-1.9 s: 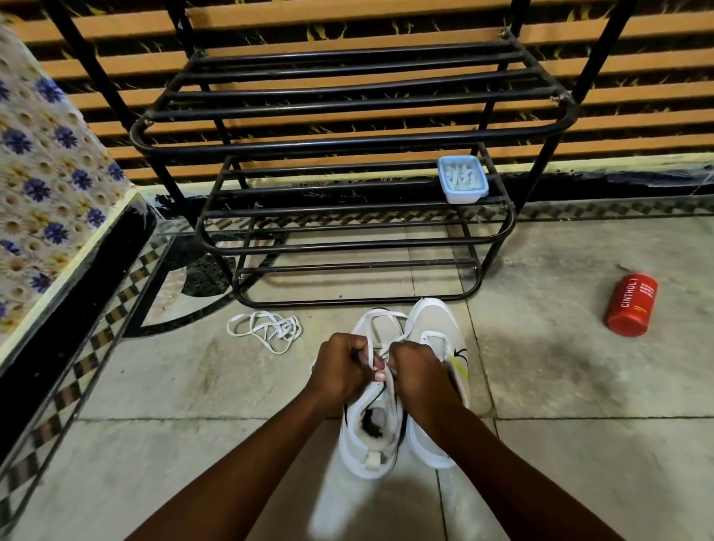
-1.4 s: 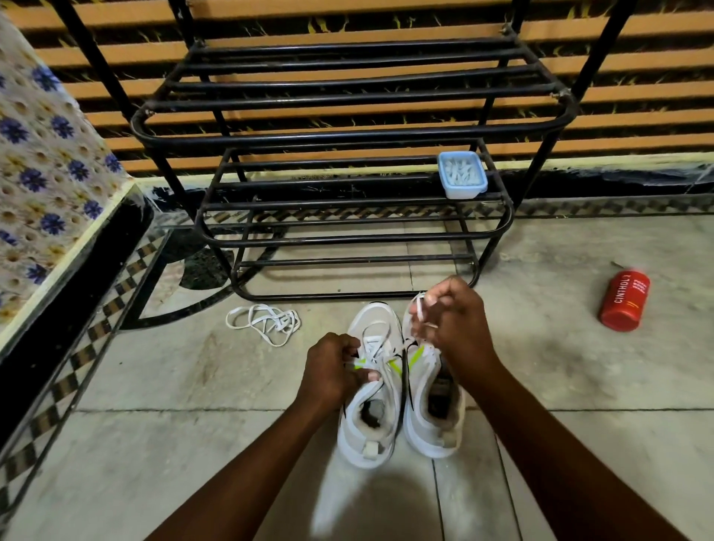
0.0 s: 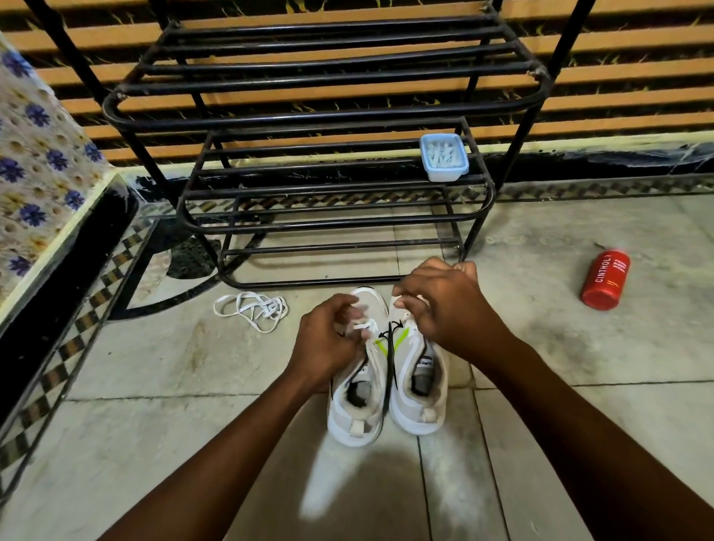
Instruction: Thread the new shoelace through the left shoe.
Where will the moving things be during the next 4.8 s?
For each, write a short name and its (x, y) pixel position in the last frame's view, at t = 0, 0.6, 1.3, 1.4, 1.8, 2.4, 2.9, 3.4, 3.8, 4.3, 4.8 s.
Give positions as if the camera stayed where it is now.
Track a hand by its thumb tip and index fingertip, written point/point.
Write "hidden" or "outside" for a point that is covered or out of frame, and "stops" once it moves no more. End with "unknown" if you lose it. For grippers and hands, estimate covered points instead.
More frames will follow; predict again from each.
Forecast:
white shoelace: (377, 321) (384, 289) (367, 311) (368, 314) (353, 328) (343, 328) (344, 329) (343, 331) (348, 327) stops
left hand: (368, 336)/(361, 305) (359, 281)/(358, 283) (346, 339)/(345, 312) (355, 365)/(355, 333) (345, 361)/(348, 353) (342, 355)/(342, 352) (343, 354)/(343, 348) (351, 355)/(349, 349) (354, 353)/(353, 341) (354, 354)/(347, 343) (349, 346)/(348, 344)
right hand: (400, 300)/(395, 299) (437, 312)/(436, 321) (404, 316)/(412, 327) (393, 319)/(402, 327) (371, 340)/(370, 344) (355, 345)/(354, 346) (352, 346)/(354, 345) (359, 340)/(361, 341) (362, 332)/(356, 335) (365, 334)/(359, 335) (365, 341)/(364, 336)

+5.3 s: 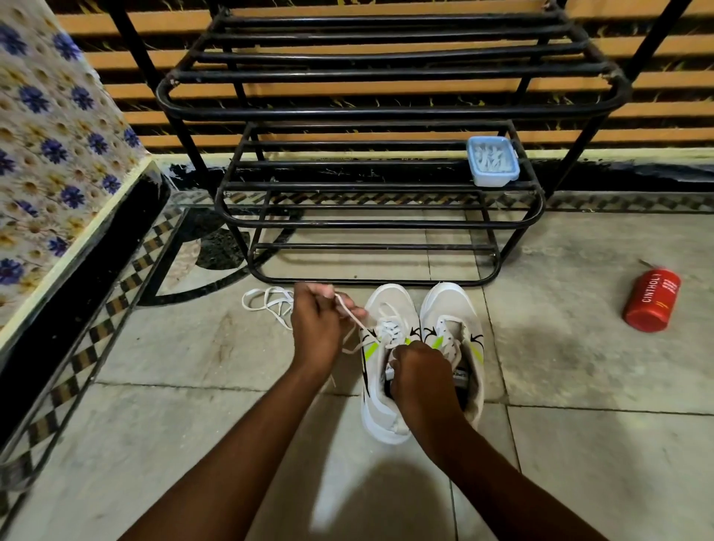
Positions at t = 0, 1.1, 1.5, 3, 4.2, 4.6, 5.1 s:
white shoelace: (363, 323) (361, 339) (375, 345) (388, 326) (399, 331) stops
left hand: (324, 291)/(329, 296) (354, 322)/(332, 324) (359, 351)/(369, 348) (376, 337)/(374, 336) (403, 350)/(391, 360) (405, 350)/(393, 348) (401, 349)/(392, 352)
right hand: (395, 400)/(397, 383) (406, 404)/(405, 380) (406, 396)/(407, 374) (404, 366)/(408, 349) (414, 358)/(419, 338) (426, 347)/(413, 335) (422, 354)/(408, 347)

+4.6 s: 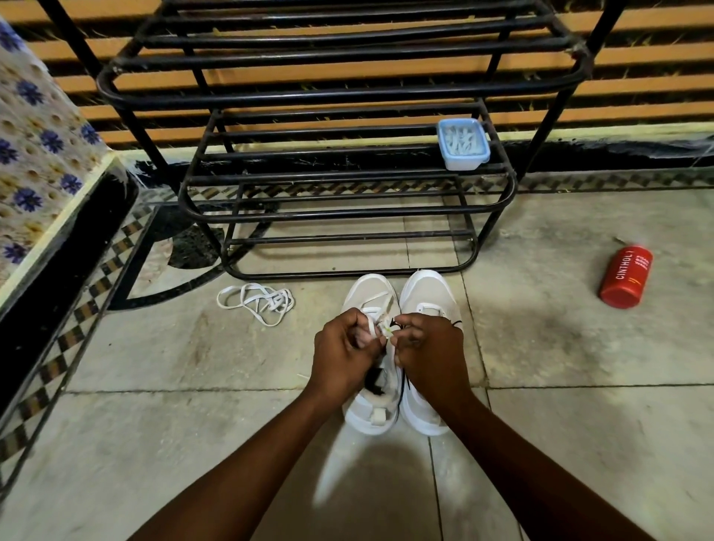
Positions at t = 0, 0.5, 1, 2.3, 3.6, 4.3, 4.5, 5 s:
white shoelace: (375, 319) (374, 320) (373, 318) (395, 337) (370, 324) (389, 288) (385, 274) (385, 265)
left hand: (382, 340)/(370, 339) (379, 339)/(370, 343) (383, 346)/(373, 345) (385, 356)/(366, 346) (355, 286)/(353, 292) (363, 221)/(378, 222) (369, 197)/(357, 226) (360, 130)/(379, 138)
right hand: (404, 336)/(391, 324) (399, 343)/(385, 337) (396, 340)/(395, 336) (433, 298)/(448, 309) (373, 319)/(394, 334) (419, 186)/(414, 207) (435, 196)/(427, 203) (435, 164)/(429, 171)

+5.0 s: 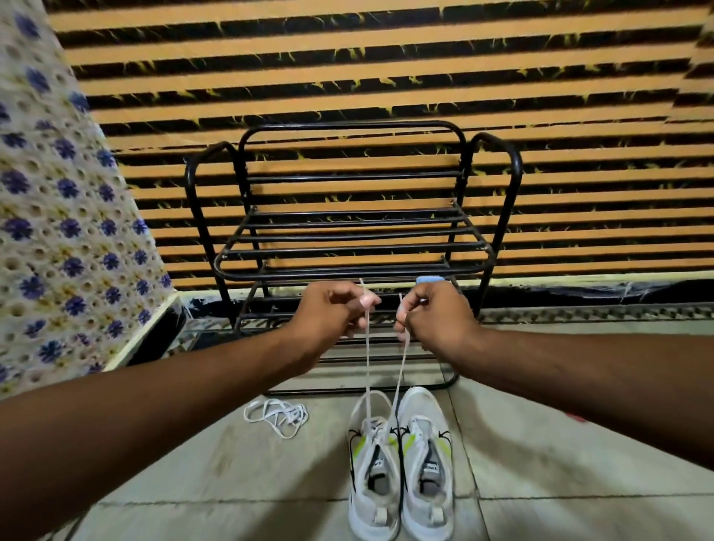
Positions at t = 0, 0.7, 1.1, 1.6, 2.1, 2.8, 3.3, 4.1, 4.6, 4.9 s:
white shoelace: (382, 374) (389, 370) (387, 367) (378, 369) (377, 370) (378, 369) (377, 368) (378, 426) (372, 441) (354, 446)
left hand: (366, 299)/(376, 303) (385, 298)/(381, 301) (387, 298)/(384, 302) (376, 298)/(373, 302) (372, 297)/(370, 299) (373, 295)/(372, 297) (363, 295)/(363, 297) (359, 445)/(365, 439) (383, 420)/(386, 430) (352, 414)/(363, 408)
right hand: (407, 315)/(404, 320) (406, 302)/(425, 281) (397, 298)/(415, 278) (387, 295)/(403, 277) (382, 293)/(400, 275) (383, 292)/(400, 273) (388, 297)/(400, 280) (392, 434)/(397, 429) (383, 437)/(381, 435) (375, 445)/(385, 436)

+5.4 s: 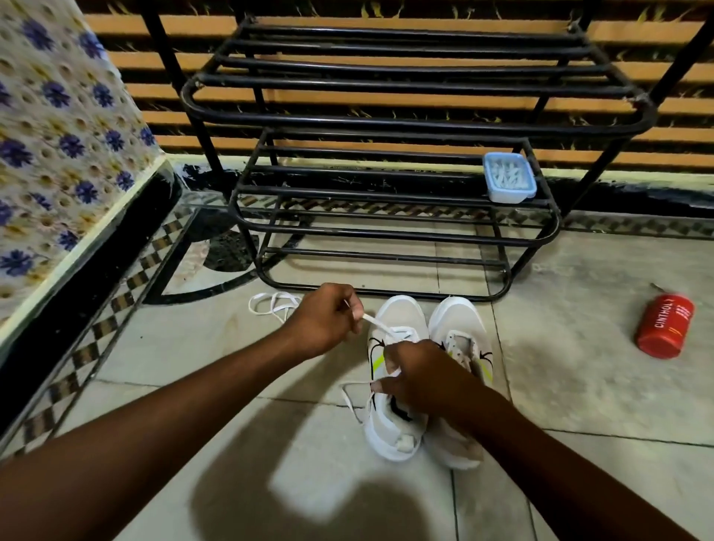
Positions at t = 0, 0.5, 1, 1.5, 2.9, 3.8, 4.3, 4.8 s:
white shoelace: (379, 335) (412, 364) (421, 340) (414, 334) (412, 338) (407, 361) stops
left hand: (350, 315)/(358, 321) (416, 305)/(419, 312) (403, 345)/(405, 352) (406, 338)/(394, 346) (407, 324)/(403, 319) (349, 353)/(352, 343) (336, 354)/(345, 354) (333, 350)/(342, 352)
right hand: (369, 380)/(391, 370) (448, 346)/(437, 339) (424, 325)/(424, 331) (415, 330)/(423, 337) (422, 336)/(429, 340) (481, 371)/(495, 389) stops

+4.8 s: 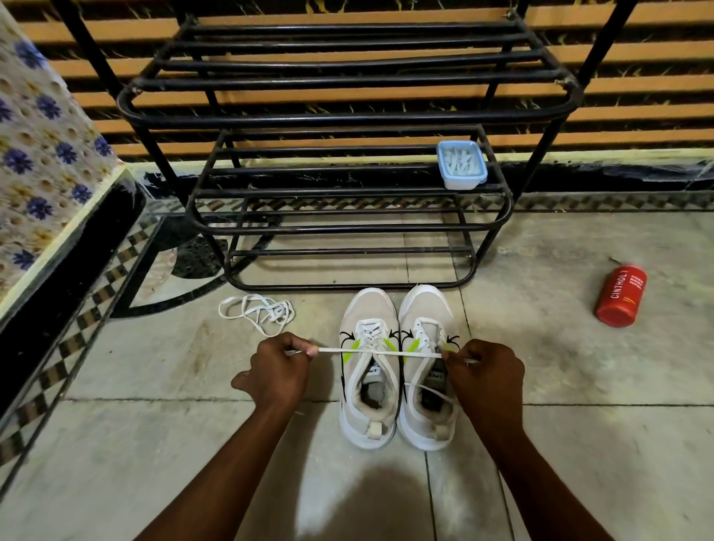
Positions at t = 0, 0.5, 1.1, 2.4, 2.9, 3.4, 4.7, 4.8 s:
white shoelace: (371, 350) (371, 351) (374, 339) (370, 336) (367, 341) (375, 332) (380, 323) (380, 323)
left hand: (303, 347)/(311, 348) (314, 348)/(316, 360) (362, 315)/(367, 324) (344, 322)/(351, 314) (323, 312)/(325, 317) (367, 299)/(367, 306) (376, 324)/(373, 325) (379, 327)/(376, 325)
right hand: (450, 352)/(457, 369) (434, 347)/(441, 360) (394, 320)/(385, 315) (406, 319)/(402, 321) (416, 330)/(402, 329) (393, 320)/(391, 325) (397, 316)/(382, 312) (396, 315)/(384, 313)

